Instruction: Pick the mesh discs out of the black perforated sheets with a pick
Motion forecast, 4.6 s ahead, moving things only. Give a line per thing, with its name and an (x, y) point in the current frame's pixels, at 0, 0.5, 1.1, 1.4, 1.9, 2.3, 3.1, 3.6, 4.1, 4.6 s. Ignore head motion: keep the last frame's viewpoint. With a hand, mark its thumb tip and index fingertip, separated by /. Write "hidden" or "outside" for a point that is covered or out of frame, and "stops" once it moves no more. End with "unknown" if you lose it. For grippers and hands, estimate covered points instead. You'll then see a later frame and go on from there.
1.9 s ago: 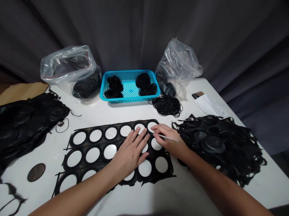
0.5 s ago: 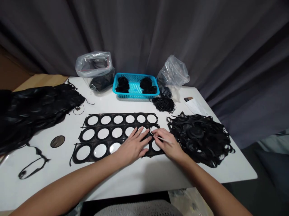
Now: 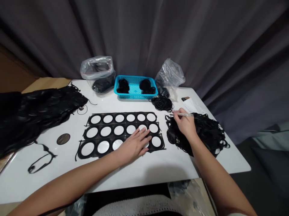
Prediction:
white pick tool: (183, 115) (172, 146) (174, 130) (168, 131) (159, 146) (157, 153) (164, 122) (157, 120) (153, 130) (162, 113)
bunch of thin black rings: (171, 115) (157, 142) (165, 128) (154, 129) (144, 144) (144, 145) (153, 126) (146, 123) (141, 130) (155, 114)
left hand: (148, 149)/(152, 139) (149, 159)/(155, 148) (149, 159)/(155, 148) (142, 165)/(147, 150) (139, 165)/(144, 152) (139, 166)/(143, 151) (142, 152)/(146, 143) (139, 147)/(141, 138) stops
right hand: (174, 114)/(172, 116) (159, 145)/(158, 147) (171, 130)/(168, 130) (157, 133)/(157, 136) (147, 149)/(146, 150) (147, 152)/(146, 155) (154, 123)/(158, 127) (149, 122)/(150, 125) (143, 132)/(144, 135) (157, 114)/(156, 116)

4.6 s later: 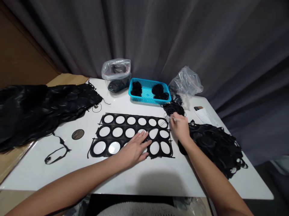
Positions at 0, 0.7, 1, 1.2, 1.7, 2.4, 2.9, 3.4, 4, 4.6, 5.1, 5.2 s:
white pick tool: (176, 119) (163, 122) (157, 133) (173, 112) (153, 119) (147, 132) (160, 120) (153, 136) (152, 139) (148, 148) (171, 122) (163, 136)
bunch of thin black rings: (168, 119) (152, 122) (151, 123) (165, 111) (143, 122) (141, 124) (149, 123) (140, 136) (141, 138) (140, 138) (160, 122) (147, 138)
left hand: (147, 153)/(151, 142) (149, 141)/(150, 128) (148, 141)/(150, 128) (148, 141)/(150, 129) (139, 140)/(140, 127) (139, 140)/(140, 129) (138, 148)/(140, 137) (136, 154)/(140, 141) (136, 154)/(140, 142) (136, 154)/(140, 142) (136, 158)/(139, 145) (136, 167)/(140, 155)
right hand: (170, 120)/(168, 122) (154, 124)/(155, 126) (154, 128)/(151, 128) (169, 112)/(167, 114) (144, 122)/(147, 125) (144, 126)/(142, 127) (150, 123)/(153, 126) (142, 139)/(143, 142) (143, 139)/(144, 143) (142, 144)/(139, 145) (160, 122)/(162, 126) (151, 139)/(153, 142)

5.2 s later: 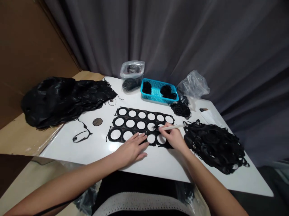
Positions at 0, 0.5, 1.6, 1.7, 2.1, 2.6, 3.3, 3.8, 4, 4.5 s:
white pick tool: (172, 127) (165, 143) (185, 126) (181, 122) (153, 136) (154, 132) (157, 135) (158, 128) (155, 133) (152, 140)
bunch of thin black rings: (157, 128) (152, 140) (175, 121) (170, 119) (142, 137) (143, 132) (137, 143) (144, 134) (143, 136) (140, 141)
left hand: (147, 152)/(150, 142) (145, 156)/(150, 146) (143, 154)/(149, 147) (144, 154)/(150, 147) (135, 155)/(137, 146) (135, 156)/(139, 146) (139, 142)/(140, 125) (137, 138)/(138, 129) (136, 152)/(138, 145) (136, 156)/(138, 146)
right hand: (161, 129)/(163, 132) (154, 143)/(154, 147) (175, 122)/(173, 123) (172, 120)/(171, 122) (143, 139)/(144, 142) (147, 133)/(147, 136) (141, 139)/(144, 142) (148, 133)/(153, 134) (144, 136)/(149, 139) (142, 143)/(143, 147)

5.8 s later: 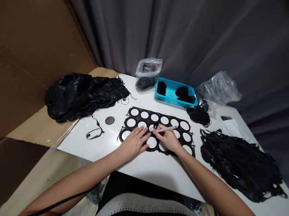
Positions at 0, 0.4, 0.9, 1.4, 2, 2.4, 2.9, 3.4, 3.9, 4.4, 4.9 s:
white pick tool: (166, 129) (166, 130) (181, 108) (166, 116) (161, 124) (181, 103) (155, 114) (151, 119) (167, 102) (143, 112) (141, 116)
bunch of thin black rings: (154, 128) (153, 128) (171, 108) (155, 116) (154, 117) (172, 106) (145, 115) (144, 116) (157, 106) (133, 114) (133, 114)
left hand: (149, 145)/(151, 134) (148, 145)/(151, 134) (148, 146)/(150, 135) (151, 134)/(152, 122) (150, 134)/(151, 123) (149, 135)/(150, 122) (142, 133)/(142, 121) (143, 133)/(142, 121) (141, 132)/(140, 120) (135, 131)/(133, 119) (136, 130)/(133, 119)
right hand: (154, 131)/(157, 135) (155, 131)/(157, 135) (172, 109)/(172, 112) (155, 118)/(158, 122) (154, 122)/(155, 125) (172, 104)/(173, 106) (145, 117)/(148, 120) (144, 119)/(145, 122) (158, 104)/(160, 107) (133, 116)/(137, 118) (134, 117)/(136, 120)

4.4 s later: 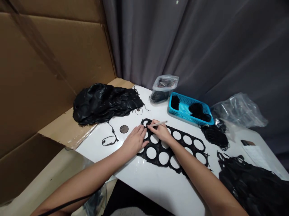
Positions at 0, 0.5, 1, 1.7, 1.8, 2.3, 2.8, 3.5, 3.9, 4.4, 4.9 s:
white pick tool: (158, 124) (156, 127) (173, 113) (157, 135) (157, 135) (161, 122) (170, 141) (168, 143) (183, 124) (169, 152) (166, 159)
bunch of thin black rings: (148, 124) (147, 125) (167, 113) (145, 136) (145, 136) (156, 120) (156, 141) (155, 139) (172, 122) (154, 153) (152, 155)
left hand: (148, 141)/(147, 129) (148, 141)/(147, 129) (148, 141)/(147, 129) (145, 153)/(144, 141) (145, 153)/(144, 141) (144, 152)/(144, 142) (155, 157)/(154, 145) (154, 157)/(155, 145) (153, 156)/(154, 145) (151, 174)/(152, 162) (151, 174)/(152, 162)
right hand: (149, 126)/(152, 129) (149, 128)/(151, 131) (167, 113)/(167, 115) (147, 138)/(151, 141) (146, 138)/(151, 141) (159, 124)/(159, 127) (158, 142)/(161, 146) (157, 143)/(160, 147) (174, 125)/(174, 128) (157, 155)/(161, 160) (155, 160)/(158, 166)

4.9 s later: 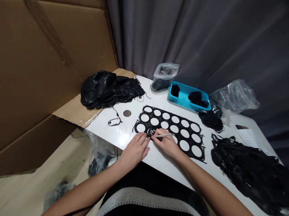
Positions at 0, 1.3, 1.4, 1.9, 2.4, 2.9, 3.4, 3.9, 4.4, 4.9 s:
white pick tool: (163, 136) (152, 130) (152, 130) (161, 111) (211, 108) (230, 108) (227, 101) (220, 101) (209, 103) (202, 78)
bunch of thin black rings: (151, 133) (141, 129) (141, 129) (156, 110) (182, 113) (199, 111) (201, 105) (198, 103) (191, 102) (191, 87)
left hand: (150, 147)/(151, 139) (140, 144)/(141, 135) (140, 144)/(141, 135) (138, 142)/(141, 136) (183, 122)/(182, 99) (204, 113)/(201, 97) (203, 105)/(204, 90) (201, 94)/(199, 92) (192, 101)/(191, 96) (175, 94)/(175, 92)
right hand: (153, 136)/(156, 141) (142, 132)/(146, 135) (142, 132)/(145, 135) (158, 112)/(157, 115) (189, 112)/(194, 116) (207, 107)/(210, 113) (211, 103)/(211, 108) (212, 103)/(208, 107) (197, 107)/(196, 110) (188, 86)/(192, 86)

